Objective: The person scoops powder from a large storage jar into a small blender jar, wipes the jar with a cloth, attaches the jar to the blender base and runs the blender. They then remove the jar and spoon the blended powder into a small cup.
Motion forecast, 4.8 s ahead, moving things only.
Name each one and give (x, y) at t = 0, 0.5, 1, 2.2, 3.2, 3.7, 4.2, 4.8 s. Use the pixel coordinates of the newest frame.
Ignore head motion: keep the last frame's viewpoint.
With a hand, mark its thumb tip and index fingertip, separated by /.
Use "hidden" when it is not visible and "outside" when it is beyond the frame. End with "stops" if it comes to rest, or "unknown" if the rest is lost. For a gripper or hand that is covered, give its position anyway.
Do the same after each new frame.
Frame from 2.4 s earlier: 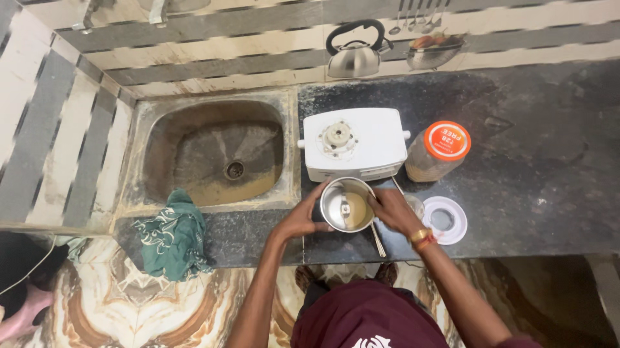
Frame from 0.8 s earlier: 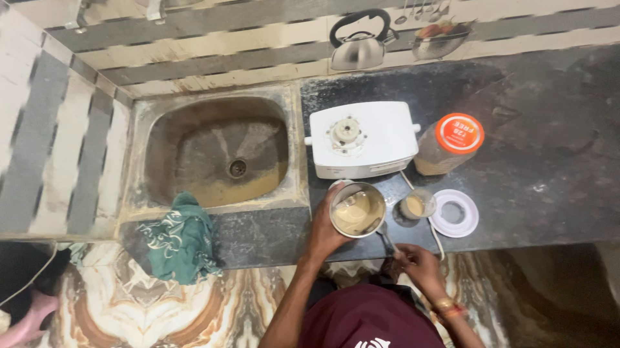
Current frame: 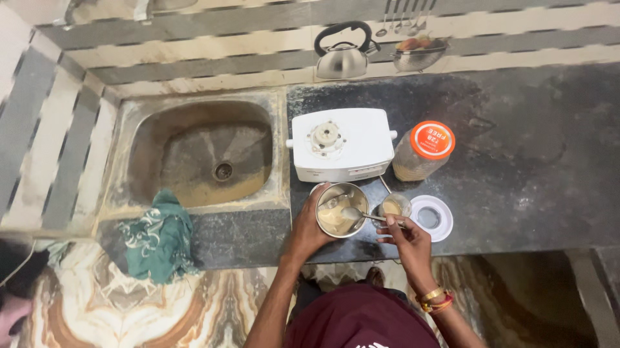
small steel blender jar: (341, 210) (349, 218) (349, 221) (351, 205) (343, 210) (350, 221) (347, 227) (348, 226)
metal spoon: (370, 217) (376, 219) (359, 224) (377, 218) (407, 216) (412, 225) (390, 238) (359, 224)
left hand: (346, 232)/(325, 183) (351, 244)/(337, 194) (349, 245)/(341, 196) (352, 236)/(337, 182) (346, 239)/(328, 188) (351, 248)/(334, 196) (348, 256)/(342, 206) (350, 249)/(342, 203)
right hand: (392, 219)/(386, 214) (390, 224)/(386, 215) (370, 221)/(369, 214) (400, 227)/(394, 223) (421, 235)/(422, 227) (426, 239)/(425, 232) (413, 254)/(411, 246) (364, 226)/(361, 216)

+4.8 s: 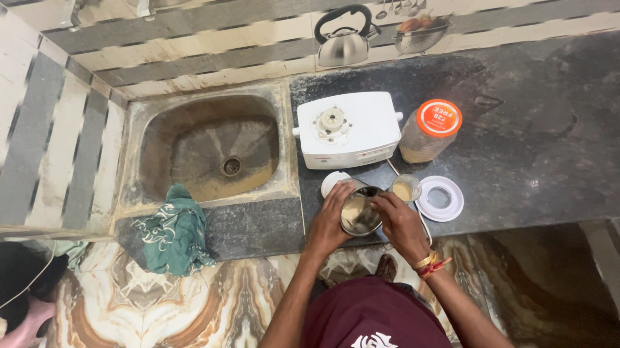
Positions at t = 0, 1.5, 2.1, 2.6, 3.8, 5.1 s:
small steel blender jar: (358, 209) (361, 192) (362, 192) (357, 194) (358, 211) (368, 214)
metal spoon: (370, 205) (385, 204) (391, 201) (429, 199) (402, 219) (381, 224)
left hand: (362, 233)/(352, 187) (359, 221)/(348, 165) (358, 222)/(347, 167) (357, 224)/(343, 169) (361, 235)/(356, 189) (354, 229)/(377, 197)
right hand: (375, 208)/(372, 198) (409, 209)/(403, 206) (416, 209)/(409, 205) (451, 208)/(448, 206) (425, 234)/(424, 224) (395, 223)/(392, 222)

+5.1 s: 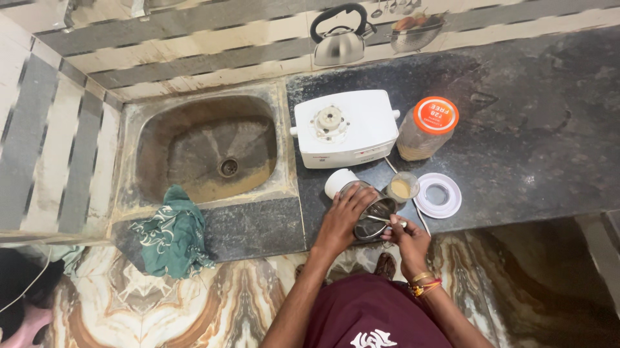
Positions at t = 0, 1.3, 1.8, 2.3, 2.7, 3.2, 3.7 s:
small steel blender jar: (366, 210) (355, 188) (352, 189) (351, 194) (351, 200) (359, 212) (360, 212)
metal spoon: (379, 219) (381, 201) (413, 194) (422, 192) (415, 202) (407, 209) (385, 209)
left hand: (352, 225)/(374, 193) (354, 219)/(338, 165) (352, 219)/(337, 165) (353, 224)/(335, 170) (357, 229)/(335, 174) (363, 237)/(353, 194) (363, 232)/(354, 190)
right hand: (393, 219)/(390, 218) (404, 205)/(397, 204) (438, 204)/(431, 199) (431, 205)/(431, 197) (430, 213)/(431, 204) (429, 223)/(426, 214) (394, 218)/(394, 210)

